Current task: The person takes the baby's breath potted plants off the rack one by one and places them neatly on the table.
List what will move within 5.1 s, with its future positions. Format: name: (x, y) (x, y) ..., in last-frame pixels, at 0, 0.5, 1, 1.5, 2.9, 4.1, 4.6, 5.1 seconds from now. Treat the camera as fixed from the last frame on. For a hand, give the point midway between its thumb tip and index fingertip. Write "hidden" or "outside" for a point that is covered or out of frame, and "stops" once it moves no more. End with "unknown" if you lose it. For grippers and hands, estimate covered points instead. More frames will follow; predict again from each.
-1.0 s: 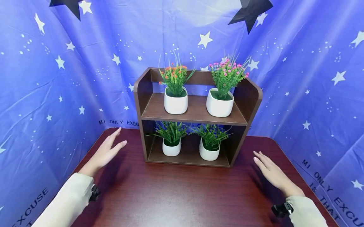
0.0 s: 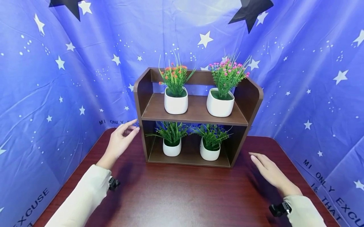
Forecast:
left hand: (139, 124) (142, 114) stops
right hand: (255, 157) (253, 156) (250, 155) (247, 151) (238, 118) (229, 96) stops

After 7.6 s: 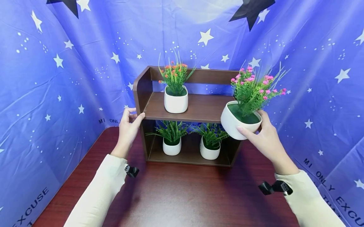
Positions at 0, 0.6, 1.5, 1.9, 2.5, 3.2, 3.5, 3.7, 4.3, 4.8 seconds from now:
pink-flowered plant in white pot: (245, 110) (262, 119) (279, 137) (282, 144) (284, 156) (283, 166) (282, 168) (284, 170) (285, 177) (285, 178)
right hand: (250, 118) (265, 131) (282, 149) (284, 155) (290, 165) (291, 172) (291, 173) (292, 175) (294, 184) (292, 184)

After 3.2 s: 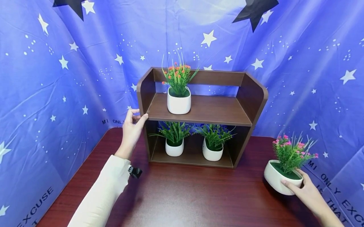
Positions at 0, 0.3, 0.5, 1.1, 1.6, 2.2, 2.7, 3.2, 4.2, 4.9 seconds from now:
pink-flowered plant in white pot: (287, 168) (286, 170) (288, 172) (290, 179) stops
right hand: (296, 174) (295, 176) (296, 177) (298, 186) (297, 186) (297, 171) (308, 160) (303, 148) (270, 141) (241, 129)

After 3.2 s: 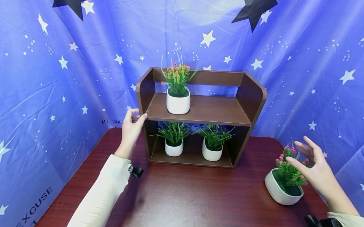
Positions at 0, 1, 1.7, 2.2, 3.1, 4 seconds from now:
right hand: (302, 148) (270, 141) (240, 130) (223, 124) (199, 113) (188, 98)

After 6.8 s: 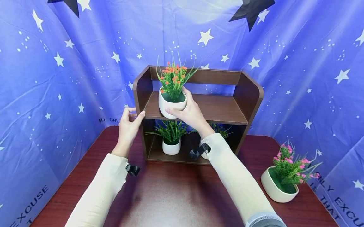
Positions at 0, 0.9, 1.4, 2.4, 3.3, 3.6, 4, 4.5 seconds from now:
orange-flowered plant in white pot: (173, 93) (177, 97) (182, 102) (193, 116) (208, 130) (215, 138) (223, 145) (230, 153)
right hand: (177, 96) (180, 103) (185, 109) (197, 124) (213, 139) (220, 148) (227, 153) (234, 162)

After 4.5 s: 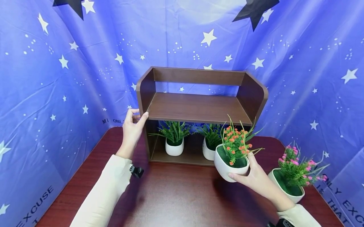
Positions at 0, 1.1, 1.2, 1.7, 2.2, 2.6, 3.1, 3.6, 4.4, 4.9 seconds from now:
orange-flowered plant in white pot: (234, 154) (245, 165) (246, 166) (249, 169) (250, 171) (251, 174) stops
right hand: (238, 164) (250, 173) (251, 173) (254, 175) (255, 177) (255, 179) (251, 184) (251, 185) (265, 165) (265, 151)

